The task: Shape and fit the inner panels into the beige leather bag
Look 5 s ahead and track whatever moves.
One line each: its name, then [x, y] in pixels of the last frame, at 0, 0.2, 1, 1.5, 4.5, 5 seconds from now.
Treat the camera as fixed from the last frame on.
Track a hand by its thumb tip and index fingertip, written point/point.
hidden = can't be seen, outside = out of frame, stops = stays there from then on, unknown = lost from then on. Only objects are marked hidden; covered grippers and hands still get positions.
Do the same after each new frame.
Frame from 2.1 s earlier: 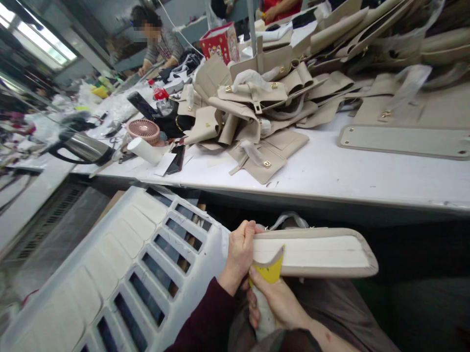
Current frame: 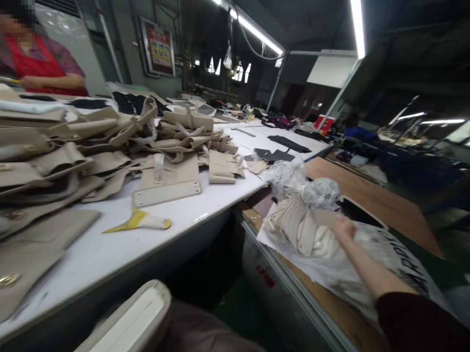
beige leather bag: [132, 321] [132, 321] [132, 321] [119, 333] [106, 350] [103, 350]

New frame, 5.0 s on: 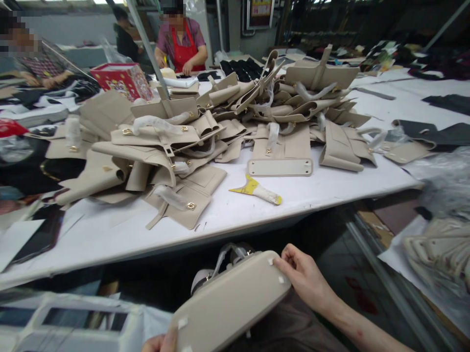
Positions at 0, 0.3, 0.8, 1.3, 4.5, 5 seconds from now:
beige leather bag: [224, 271] [223, 272] [233, 324] [239, 324] hidden hidden
right hand: [276, 257]/[285, 269] [275, 256]/[282, 264] [261, 280]/[251, 256] [273, 255]/[267, 249] unknown

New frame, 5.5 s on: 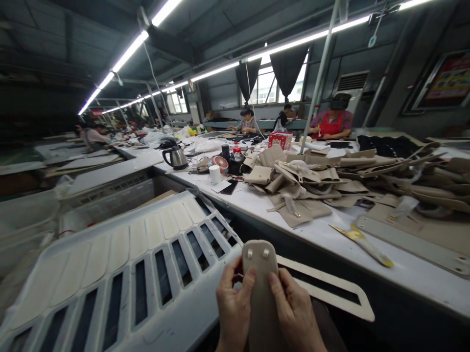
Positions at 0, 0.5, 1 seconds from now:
beige leather bag: [261, 298] [276, 292] [239, 279]
beige base panel with studs: [261, 295] [278, 290] [258, 270]
left hand: [251, 269]/[248, 260] [261, 266]/[264, 261] unknown
right hand: [272, 273]/[272, 290] [294, 257]/[292, 271] [310, 264]/[302, 279]

